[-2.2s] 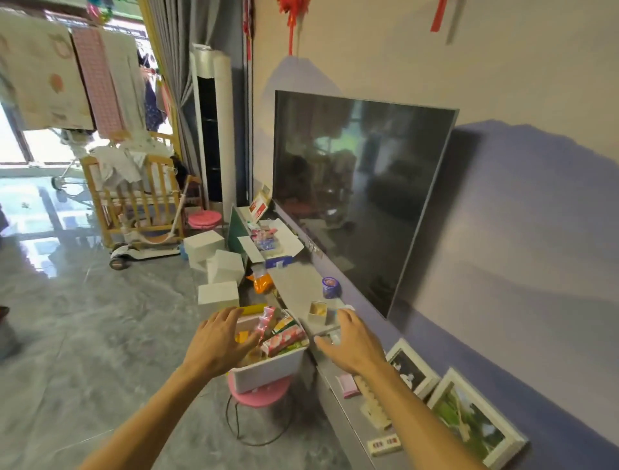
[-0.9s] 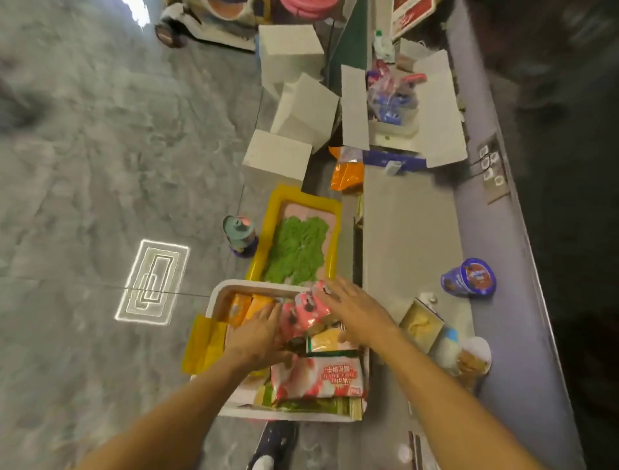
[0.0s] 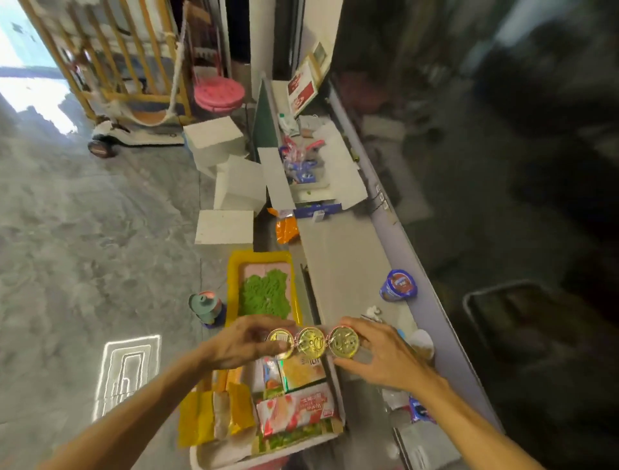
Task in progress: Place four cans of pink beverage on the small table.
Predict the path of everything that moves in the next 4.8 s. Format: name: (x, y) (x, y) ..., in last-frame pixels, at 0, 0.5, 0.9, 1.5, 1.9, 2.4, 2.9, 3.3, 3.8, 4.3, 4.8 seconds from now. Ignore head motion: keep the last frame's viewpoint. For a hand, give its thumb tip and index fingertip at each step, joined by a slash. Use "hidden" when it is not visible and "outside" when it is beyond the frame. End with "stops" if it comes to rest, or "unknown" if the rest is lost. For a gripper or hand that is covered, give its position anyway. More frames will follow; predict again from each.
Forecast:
four-pack of pink cans: (296, 343) outside hidden hidden hidden hidden hidden hidden hidden hidden hidden
left hand: (288, 342)/(300, 325) outside unknown
right hand: (334, 359)/(336, 321) outside unknown

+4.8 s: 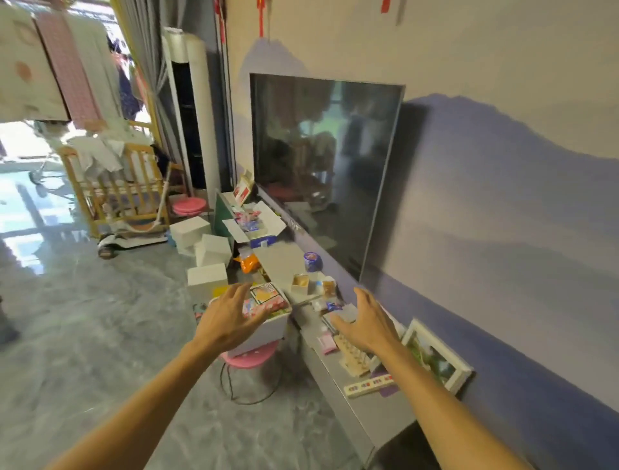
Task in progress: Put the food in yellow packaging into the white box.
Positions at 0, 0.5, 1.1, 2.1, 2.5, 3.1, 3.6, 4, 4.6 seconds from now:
yellow snack packet: hidden (195, 290) (216, 286) (221, 277) (245, 223) (356, 264) outside outside outside
yellow snack packet: hidden (209, 289) (232, 285) (238, 272) (264, 224) (373, 288) outside outside outside
left hand: (274, 305)/(254, 281) (198, 284)/(185, 273) (225, 281)/(212, 284) (218, 282)/(216, 280) (242, 228)/(237, 227) (361, 262)/(355, 258) outside/(581, 468) outside outside
right hand: (330, 312)/(358, 283) (231, 294)/(254, 272) (231, 286)/(248, 282) (243, 277)/(242, 282) (277, 233)/(274, 237) (405, 303)/(396, 314) outside outside outside

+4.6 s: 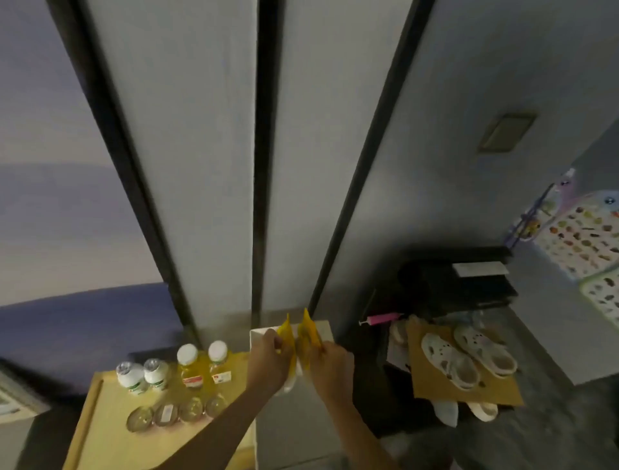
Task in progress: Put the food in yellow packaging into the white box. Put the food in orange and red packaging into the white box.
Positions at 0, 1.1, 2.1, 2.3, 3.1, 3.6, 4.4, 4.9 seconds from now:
yellow snack packet: (308, 341) (319, 348) stops
left hand: (287, 344)/(283, 350) (260, 330)/(224, 298) unknown
right hand: (312, 342)/(314, 362) (291, 314)/(307, 272) unknown

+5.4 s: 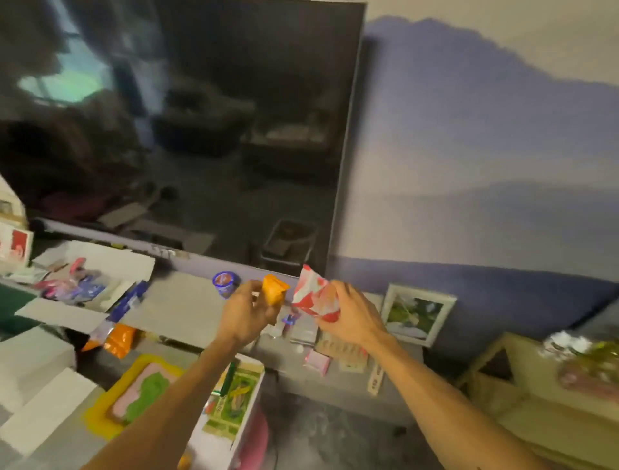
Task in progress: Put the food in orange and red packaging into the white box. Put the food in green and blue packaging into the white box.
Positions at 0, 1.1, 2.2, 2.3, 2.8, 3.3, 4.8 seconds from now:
small orange snack packet: (274, 289) outside outside outside outside outside hidden
red and white snack packet: (316, 295) outside outside outside outside stops
left hand: (282, 302)/(268, 289) outside outside outside outside outside (246, 440)/(201, 466)
right hand: (311, 318)/(327, 285) outside outside outside outside outside (273, 391)/(257, 350)

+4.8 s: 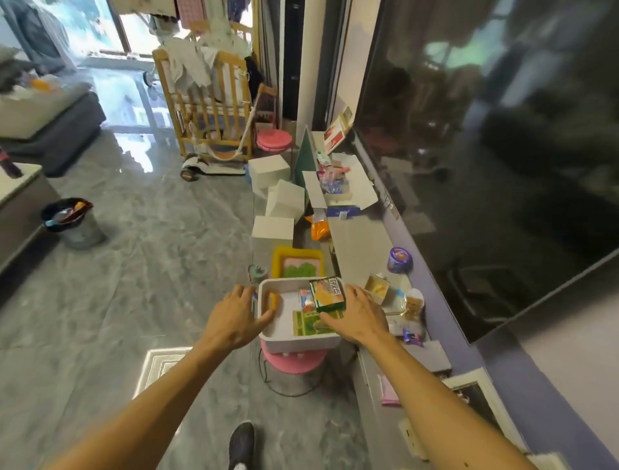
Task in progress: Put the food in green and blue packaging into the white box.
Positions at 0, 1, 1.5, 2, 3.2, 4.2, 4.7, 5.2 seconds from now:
small orange snack packet: (273, 302) (275, 299) (287, 285) (321, 204) hidden hidden hidden hidden
green-edged orange snack packet: (327, 294) (324, 291) (328, 278) (361, 220) hidden hidden hidden hidden
left hand: (279, 306)/(257, 289) (280, 307)/(268, 302) (290, 296)/(282, 291) (320, 219)/(316, 208) unknown
right hand: (319, 313)/(342, 287) (307, 298)/(326, 282) (318, 291)/(330, 268) (343, 233)/(372, 210) unknown

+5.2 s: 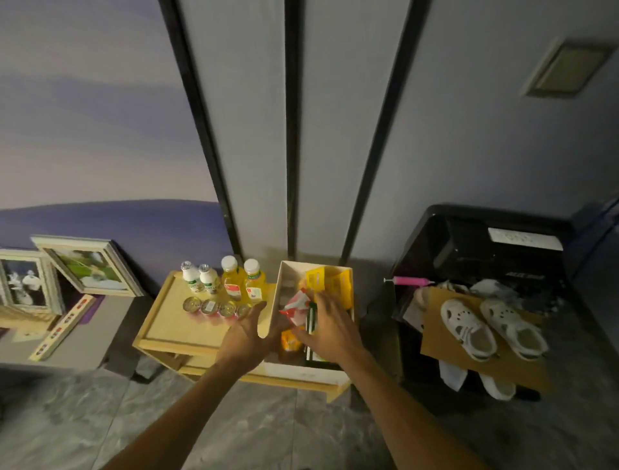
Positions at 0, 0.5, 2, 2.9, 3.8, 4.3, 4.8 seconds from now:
left hand: (287, 321)/(265, 301) (1, 265)/outside outside outside outside outside outside
right hand: (290, 324)/(314, 289) (106, 253)/(154, 190) outside outside outside outside outside

